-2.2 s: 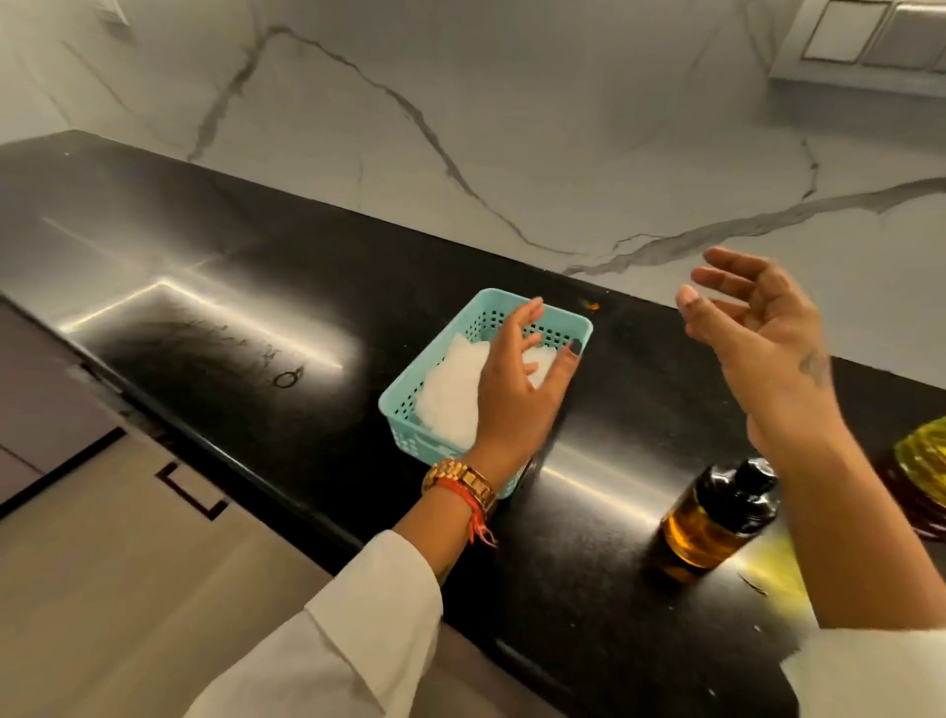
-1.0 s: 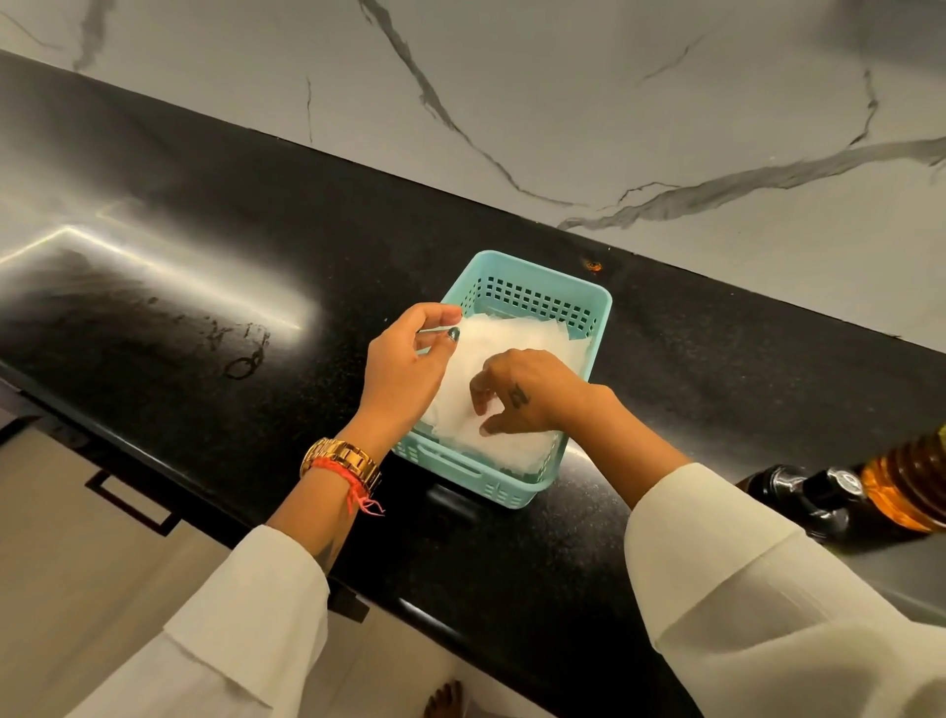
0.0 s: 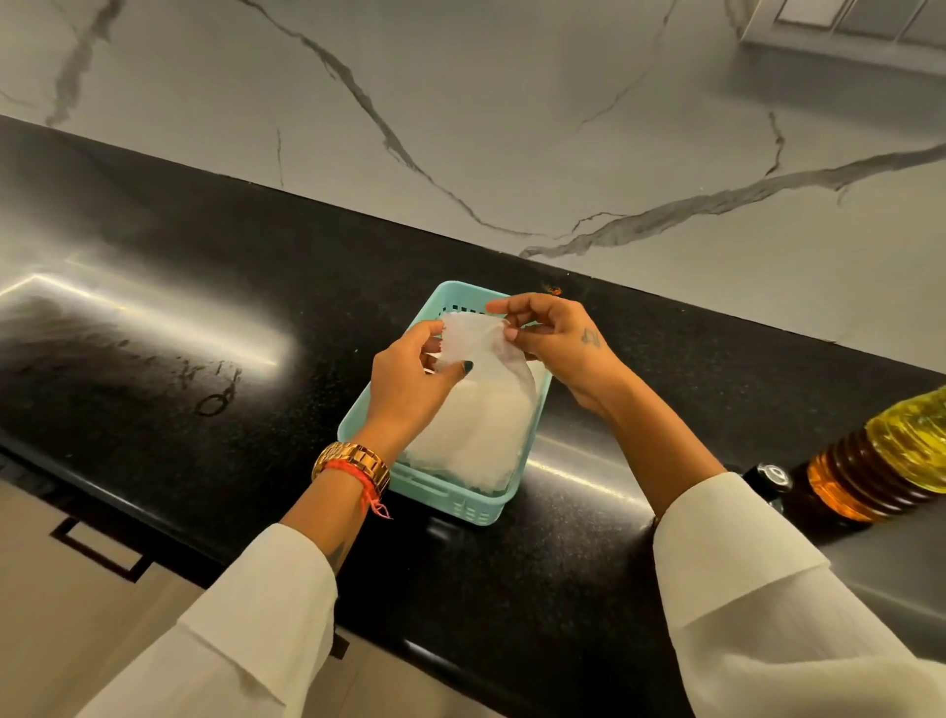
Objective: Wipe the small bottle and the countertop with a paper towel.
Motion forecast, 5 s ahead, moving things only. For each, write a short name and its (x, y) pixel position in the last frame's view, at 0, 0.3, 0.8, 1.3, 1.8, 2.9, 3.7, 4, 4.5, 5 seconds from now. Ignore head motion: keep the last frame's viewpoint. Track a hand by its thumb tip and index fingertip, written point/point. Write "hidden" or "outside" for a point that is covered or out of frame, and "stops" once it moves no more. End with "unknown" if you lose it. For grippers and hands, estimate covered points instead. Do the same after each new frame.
white paper towel: (482, 358) (538, 347) (692, 373) (872, 406) outside outside (853, 512) (850, 480) (845, 490) (894, 491)
small oil bottle with black cap: (757, 489) (757, 489) (757, 489) (757, 489) (757, 489) (757, 489) (743, 529) stops
left hand: (468, 354)/(443, 320) (492, 326)/(490, 328) (623, 311)/(631, 294) (802, 391)/(791, 320) (844, 447)/(864, 434) (831, 494)/(828, 449) (746, 497)/(760, 457) (747, 496)/(761, 456) (749, 500)/(766, 462) (740, 498)/(746, 465)
right hand: (506, 331)/(489, 309) (551, 309)/(535, 285) (651, 354)/(655, 319) (811, 390)/(845, 322) (871, 483)/(875, 448) (839, 500)/(848, 471) (777, 487)/(784, 445) (804, 473)/(765, 451) (783, 479)/(776, 462) (821, 480)/(817, 463)

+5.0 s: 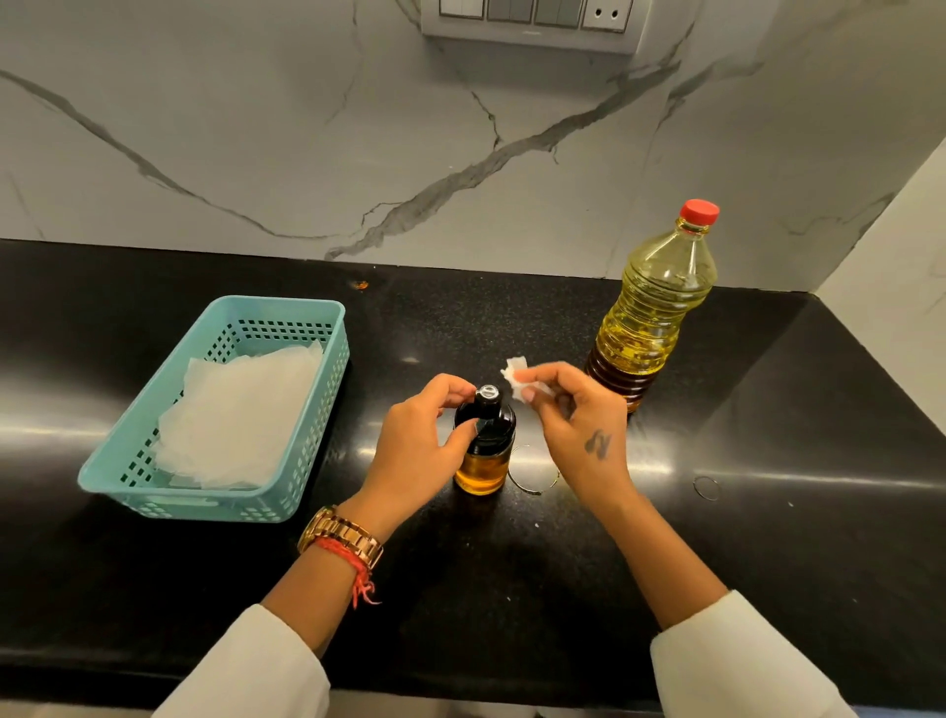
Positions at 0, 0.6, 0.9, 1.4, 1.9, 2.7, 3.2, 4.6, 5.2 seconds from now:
white paper towel: (519, 378) (507, 386) (501, 420) (499, 388) (498, 391) (502, 400) (501, 392) (510, 398) (510, 398)
small oil bottle with black cap: (483, 444) (482, 441) (475, 437) (479, 436) (475, 428) (477, 429) (479, 431) (476, 425) (477, 422)
left hand: (479, 422)/(477, 393) (487, 418)/(485, 390) (472, 413)/(481, 383) (487, 408)/(476, 386) (471, 403)/(482, 369) (460, 399)/(482, 358) (503, 426)/(492, 372) (483, 417)/(486, 375) (478, 413)/(492, 368)
right hand: (525, 388)/(515, 374) (505, 391)/(499, 373) (500, 426)/(493, 409) (499, 395)/(497, 376) (492, 392)/(489, 376) (506, 405)/(500, 384) (501, 393)/(491, 375) (514, 405)/(504, 371) (513, 411)/(509, 380)

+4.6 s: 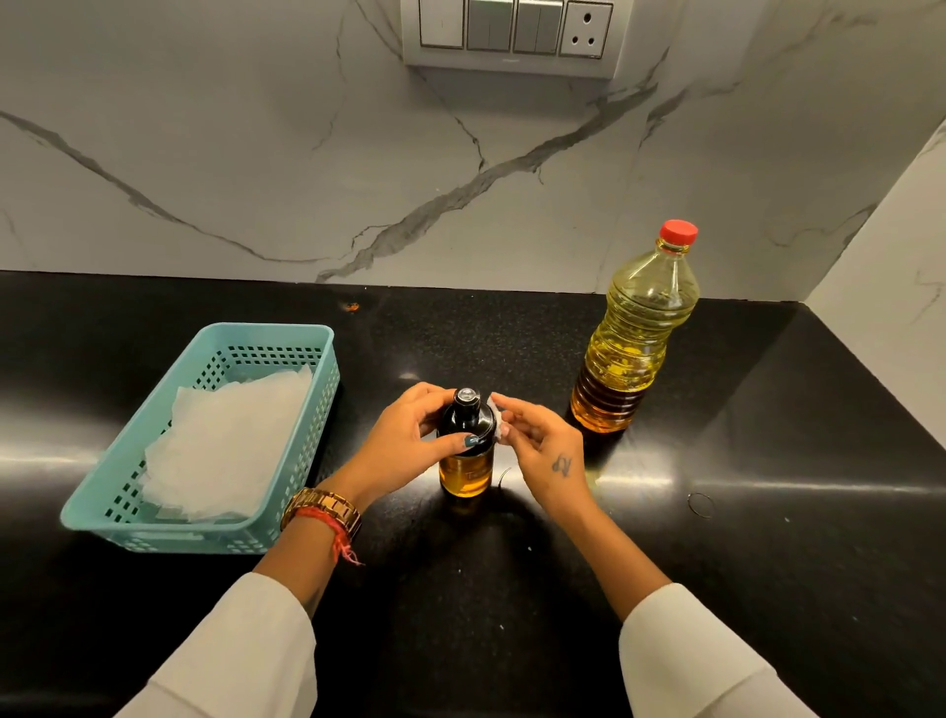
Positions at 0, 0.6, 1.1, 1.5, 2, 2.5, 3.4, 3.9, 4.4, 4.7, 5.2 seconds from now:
white paper towel: (498, 419) (498, 420) (486, 406) (491, 399) (502, 427) (498, 418) (499, 406) (495, 394) (511, 419) (495, 401) (503, 432)
left hand: (471, 439)/(474, 397) (466, 436)/(479, 390) (470, 420)/(472, 386) (460, 418)/(467, 384) (452, 413)/(462, 389) (471, 415)/(466, 380) (460, 414)/(468, 385) (443, 405)/(464, 382) (438, 403)/(458, 373) (490, 410)/(465, 378) (470, 411)/(470, 382)
right hand: (503, 426)/(492, 393) (502, 432)/(497, 402) (495, 423)/(484, 401) (497, 403)/(488, 390) (497, 438)/(497, 423) (504, 432)/(499, 407) (505, 417)/(496, 406) (498, 400)/(492, 387) (508, 415)/(509, 416) (497, 410)/(494, 396) (499, 438)/(503, 436)

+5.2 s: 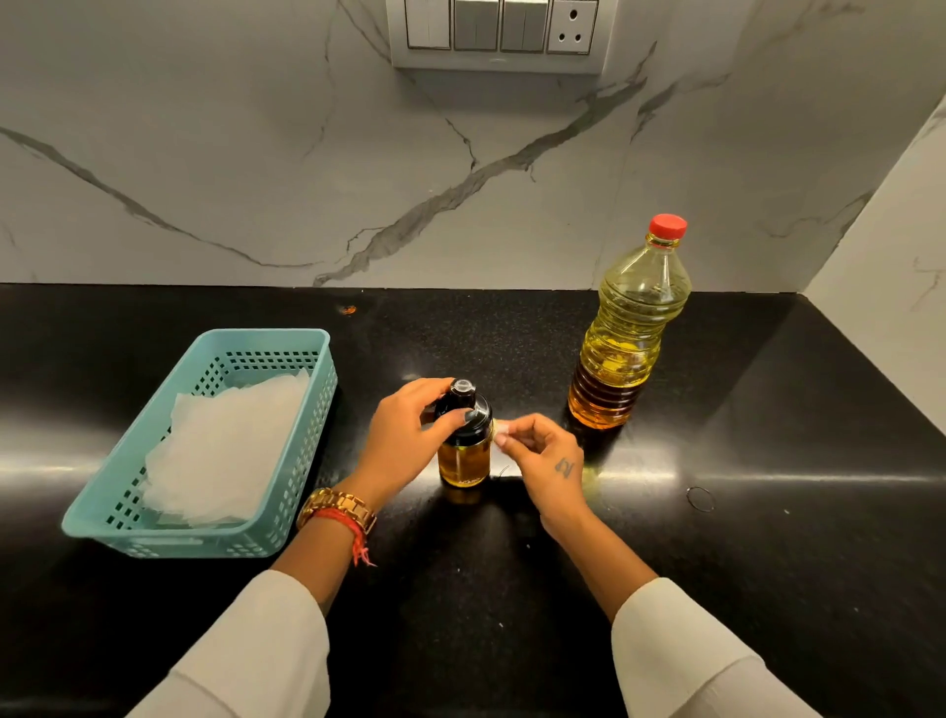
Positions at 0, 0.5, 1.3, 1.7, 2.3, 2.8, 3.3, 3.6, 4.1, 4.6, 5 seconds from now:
white paper towel: (500, 431) (500, 442) (503, 421) (503, 421) (502, 421) (502, 420) (503, 439) (500, 465) (501, 451) (503, 430) (499, 441)
right hand: (495, 437)/(500, 435) (497, 442)/(490, 427) (502, 429)/(499, 404) (502, 425)/(491, 405) (500, 418)/(491, 406) (500, 422)/(492, 401) (501, 441)/(492, 424) (496, 470)/(495, 448) (500, 458)/(495, 436) (503, 434)/(492, 411) (498, 439)/(486, 425)

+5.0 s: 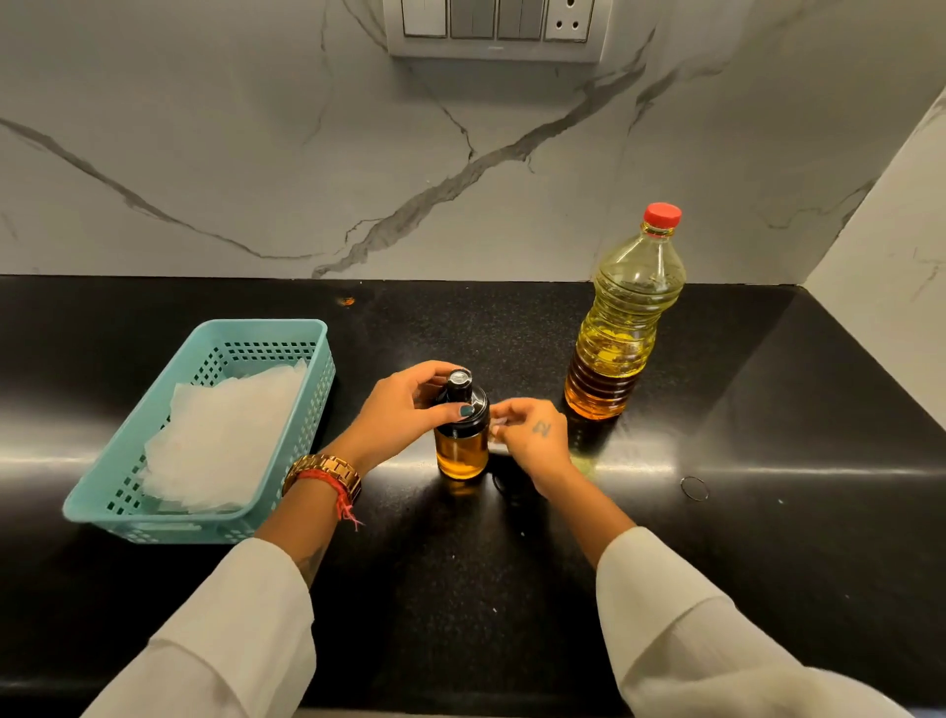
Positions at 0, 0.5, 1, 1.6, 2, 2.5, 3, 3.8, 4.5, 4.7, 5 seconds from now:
white paper towel: (495, 431) (494, 442) (493, 453) (489, 453) (490, 455) (492, 454) (497, 439) (502, 444) (506, 449) stops
left hand: (467, 409)/(469, 370) (456, 412)/(463, 386) (453, 409)/(460, 379) (462, 410)/(460, 372) (484, 421)/(461, 378) (464, 429)/(454, 375) (463, 429)/(468, 374) (475, 425)/(464, 366) (480, 424)/(464, 373) (502, 456)/(457, 368) (491, 447)/(457, 399)
right hand: (494, 429)/(482, 414) (492, 446)/(486, 428) (490, 458)/(484, 437) (485, 458)/(484, 439) (489, 457)/(485, 442) (492, 453)/(485, 439) (494, 441)/(491, 423) (490, 407)/(473, 390) (513, 461)/(503, 444) (515, 468)/(509, 448) (505, 468)/(501, 448)

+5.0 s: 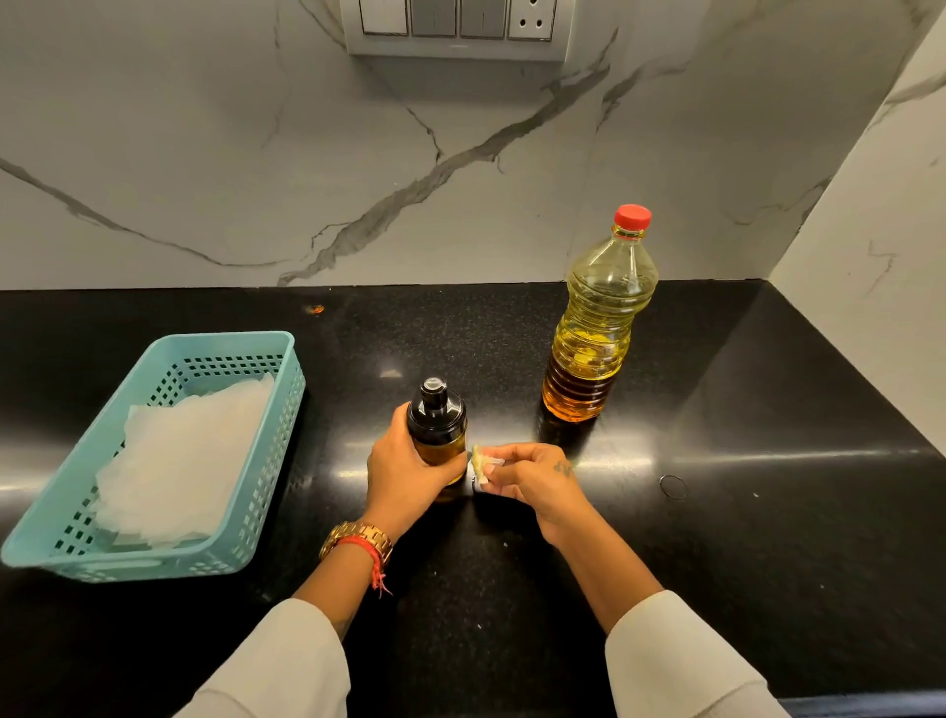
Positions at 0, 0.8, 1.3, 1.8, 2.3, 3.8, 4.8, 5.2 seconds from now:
white paper towel: (480, 465) (457, 443) (458, 448) (461, 449) (465, 450) (475, 468) (421, 471) (429, 453)
small oil bottle with black cap: (438, 434) (444, 370) (447, 371) (449, 372) (441, 380) (435, 424) (442, 411) (471, 375)
left hand: (469, 457)/(433, 409) (483, 397)/(441, 346) (484, 398)/(441, 346) (488, 398)/(447, 347) (478, 405)/(437, 355) (435, 437)/(383, 397) (418, 458)/(411, 452) (425, 442)/(421, 436)
right hand: (484, 477)/(480, 457) (457, 444)/(452, 417) (455, 447)/(449, 413) (465, 433)/(462, 392) (466, 466)/(454, 440) (481, 481)/(475, 459) (416, 436)/(448, 388) (447, 389)/(484, 352)

